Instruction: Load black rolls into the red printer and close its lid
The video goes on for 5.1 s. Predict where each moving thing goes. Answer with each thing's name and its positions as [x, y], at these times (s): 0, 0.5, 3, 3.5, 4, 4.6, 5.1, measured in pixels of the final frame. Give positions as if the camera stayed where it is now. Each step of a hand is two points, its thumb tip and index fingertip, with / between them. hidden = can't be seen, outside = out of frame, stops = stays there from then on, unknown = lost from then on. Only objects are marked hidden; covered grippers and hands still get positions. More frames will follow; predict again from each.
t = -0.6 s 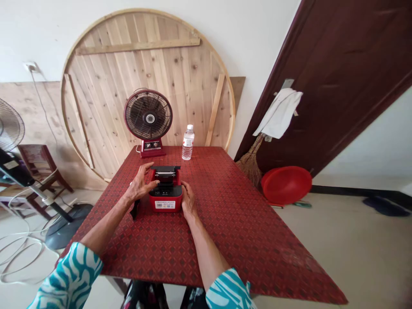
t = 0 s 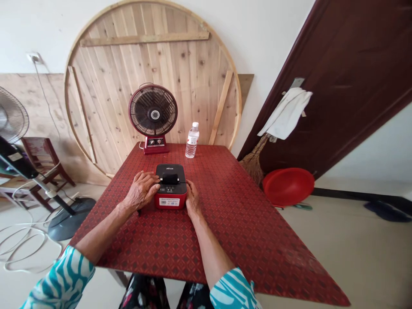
black roll with white core: [171, 178] [171, 178] [171, 178] [169, 176] [159, 161] [148, 172] [146, 173]
black roll with white core: [148, 195] [148, 195] [148, 195] [148, 195] [148, 195] [148, 195] [120, 185]
left hand: [158, 185]/[161, 184] [155, 183]/[160, 182] [168, 176]/[171, 176] [167, 181]/[172, 181] [158, 167]/[162, 158] [148, 175]/[147, 168] [139, 188]/[139, 180]

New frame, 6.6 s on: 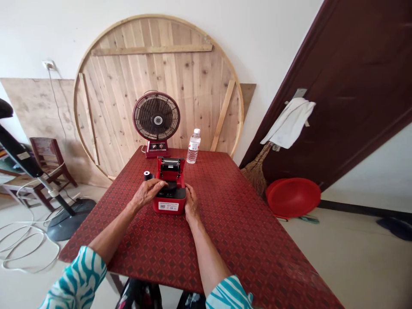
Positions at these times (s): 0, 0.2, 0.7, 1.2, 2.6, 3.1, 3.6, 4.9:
red printer's black-topped lid: [171, 165] [171, 165] [170, 166] [168, 177] [171, 165] stops
left hand: [164, 183]/[168, 186] [162, 189]/[169, 189] [162, 190]/[167, 189] [160, 192]/[159, 178] [151, 184]/[156, 181] [155, 187]/[158, 180] [155, 189]/[157, 180] [169, 184]/[173, 188]
right hand: [186, 189]/[183, 184] [186, 189]/[183, 185] [190, 164]/[185, 161] [190, 181]/[182, 182] unknown

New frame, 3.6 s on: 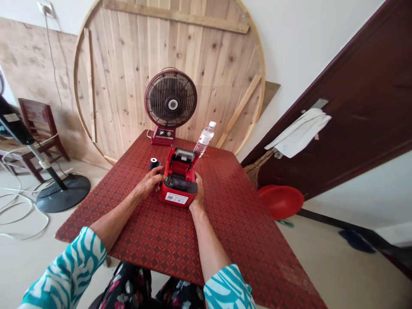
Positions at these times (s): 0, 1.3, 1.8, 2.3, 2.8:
black roll with white core: [178, 178] [179, 172] [181, 172] [146, 160] [146, 167]
left hand: [164, 178]/[165, 168] [178, 174]/[181, 178] [179, 174]/[184, 171] [146, 162]/[146, 153] [146, 163]/[144, 154]

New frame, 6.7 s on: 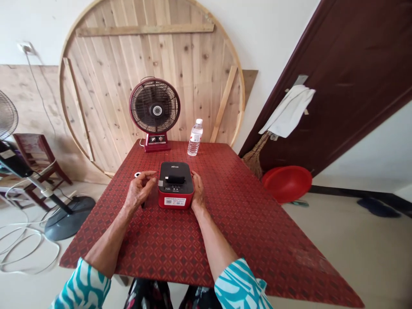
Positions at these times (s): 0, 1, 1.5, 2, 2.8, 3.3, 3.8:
black roll with white core: [177, 177] [177, 177] [177, 177] [177, 177] [175, 176] [177, 175] [151, 164]
left hand: [156, 179]/[156, 173] [162, 182]/[160, 175] [163, 183]/[161, 176] [160, 174]/[160, 173] [170, 179]/[176, 178] [175, 179]/[180, 176] [151, 167]/[150, 161]

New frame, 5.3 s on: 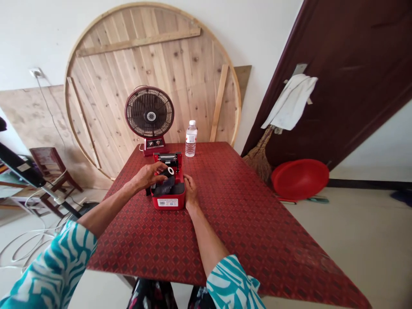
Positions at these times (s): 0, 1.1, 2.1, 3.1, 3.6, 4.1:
red printer's black-topped lid: [168, 160] [168, 160] [167, 173] [168, 161] stops
black roll with white core: [167, 173] [169, 183] hidden hidden hidden hidden
left hand: [166, 178]/[168, 170] [167, 178]/[170, 179] [166, 199]/[156, 177] [146, 183]/[150, 179] [153, 184]/[154, 178] [154, 185]/[156, 178]

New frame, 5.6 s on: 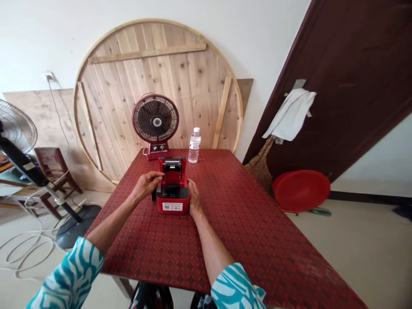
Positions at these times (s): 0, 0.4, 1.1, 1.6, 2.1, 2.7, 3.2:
black roll with white core: [173, 184] [173, 184] [173, 184] [173, 184] [151, 181] [162, 174] [174, 181]
black roll with white core: hidden hidden [171, 173] [141, 187] [145, 188] stops
left hand: [162, 178]/[164, 176] [172, 186]/[177, 186] [167, 175]/[173, 165] [144, 188]/[141, 183] [151, 185]/[152, 181] [161, 178]/[163, 168] [172, 186]/[177, 186]

